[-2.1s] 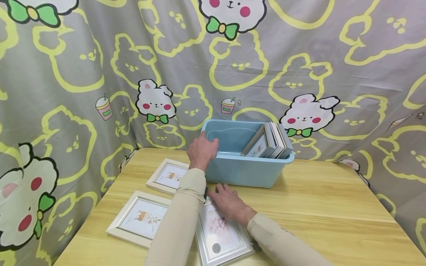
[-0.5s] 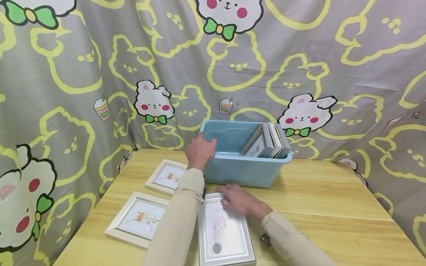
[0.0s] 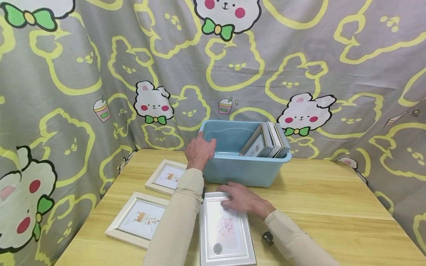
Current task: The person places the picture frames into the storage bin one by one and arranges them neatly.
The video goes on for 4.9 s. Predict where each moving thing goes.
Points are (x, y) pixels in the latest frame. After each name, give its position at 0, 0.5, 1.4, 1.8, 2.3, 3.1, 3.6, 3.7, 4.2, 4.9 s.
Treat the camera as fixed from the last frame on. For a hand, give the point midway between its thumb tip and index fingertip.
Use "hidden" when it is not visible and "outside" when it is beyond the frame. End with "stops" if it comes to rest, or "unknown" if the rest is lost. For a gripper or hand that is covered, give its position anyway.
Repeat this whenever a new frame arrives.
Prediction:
silver picture frame with pink flower print: (225, 227) (226, 227) (233, 225) (235, 224) (239, 222) (239, 216) (238, 218) (239, 220) (238, 222) (246, 212)
right hand: (219, 198) (222, 203) (233, 198) (236, 196) (240, 196) (242, 199) (242, 208) (244, 208) (245, 211) (254, 201)

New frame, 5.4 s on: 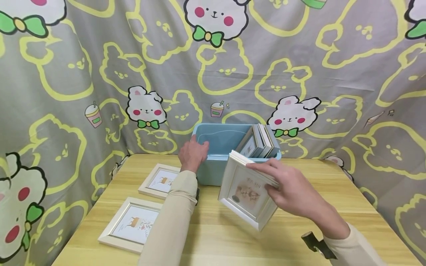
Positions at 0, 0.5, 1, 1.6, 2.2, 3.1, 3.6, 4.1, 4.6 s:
silver picture frame with pink flower print: (249, 192) (258, 167) (264, 148) (262, 131) (258, 122) (256, 124) (256, 127) (252, 130) (249, 133)
right hand: (260, 177) (275, 151) (286, 131) (282, 114) (279, 105) (275, 109) (273, 115) (270, 117) (265, 120)

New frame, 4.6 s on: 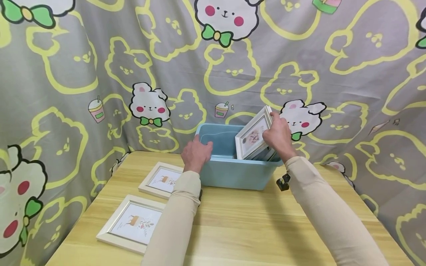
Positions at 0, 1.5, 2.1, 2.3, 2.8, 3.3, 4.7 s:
silver picture frame with pink flower print: (255, 135) (248, 140) (247, 143) (246, 144) (246, 145) (244, 147) (243, 149)
right hand: (271, 123) (259, 130) (257, 134) (256, 134) (254, 135) (253, 138) (252, 143)

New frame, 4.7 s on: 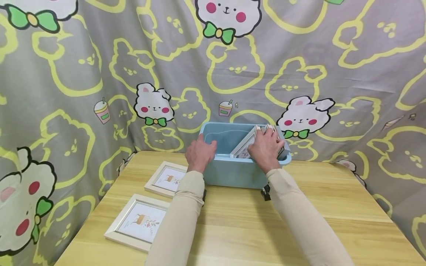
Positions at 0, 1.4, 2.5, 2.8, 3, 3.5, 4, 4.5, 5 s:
left hand: (207, 137) (208, 137) (207, 138) (207, 142) (208, 145) (204, 151) (198, 160) (190, 176) (188, 202)
right hand: (257, 142) (275, 144) (283, 152) stops

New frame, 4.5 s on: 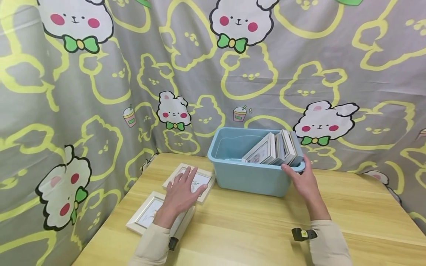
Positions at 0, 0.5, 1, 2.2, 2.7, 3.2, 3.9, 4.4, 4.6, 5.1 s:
larger cream picture frame with deer print: (160, 216) (160, 216) (160, 216) (160, 216) (161, 215) (159, 213) (158, 214) (156, 209) (154, 206) (152, 201)
left hand: (201, 177) (199, 202) (193, 214) (186, 225) (187, 219) (186, 211) (181, 207) (180, 195) (178, 190) (172, 185)

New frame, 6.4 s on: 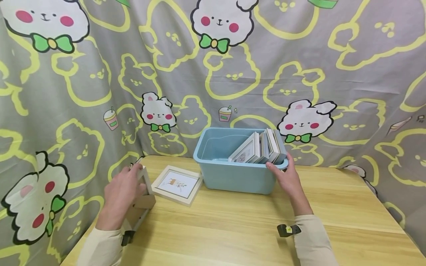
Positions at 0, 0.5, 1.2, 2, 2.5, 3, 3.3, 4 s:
larger cream picture frame with deer print: (138, 199) (134, 200) (136, 201) (147, 186) (157, 169) (167, 158) (173, 150) (188, 136)
left hand: (138, 177) (135, 184) (133, 180) (143, 162) (152, 144) (163, 131) (169, 123) (186, 108)

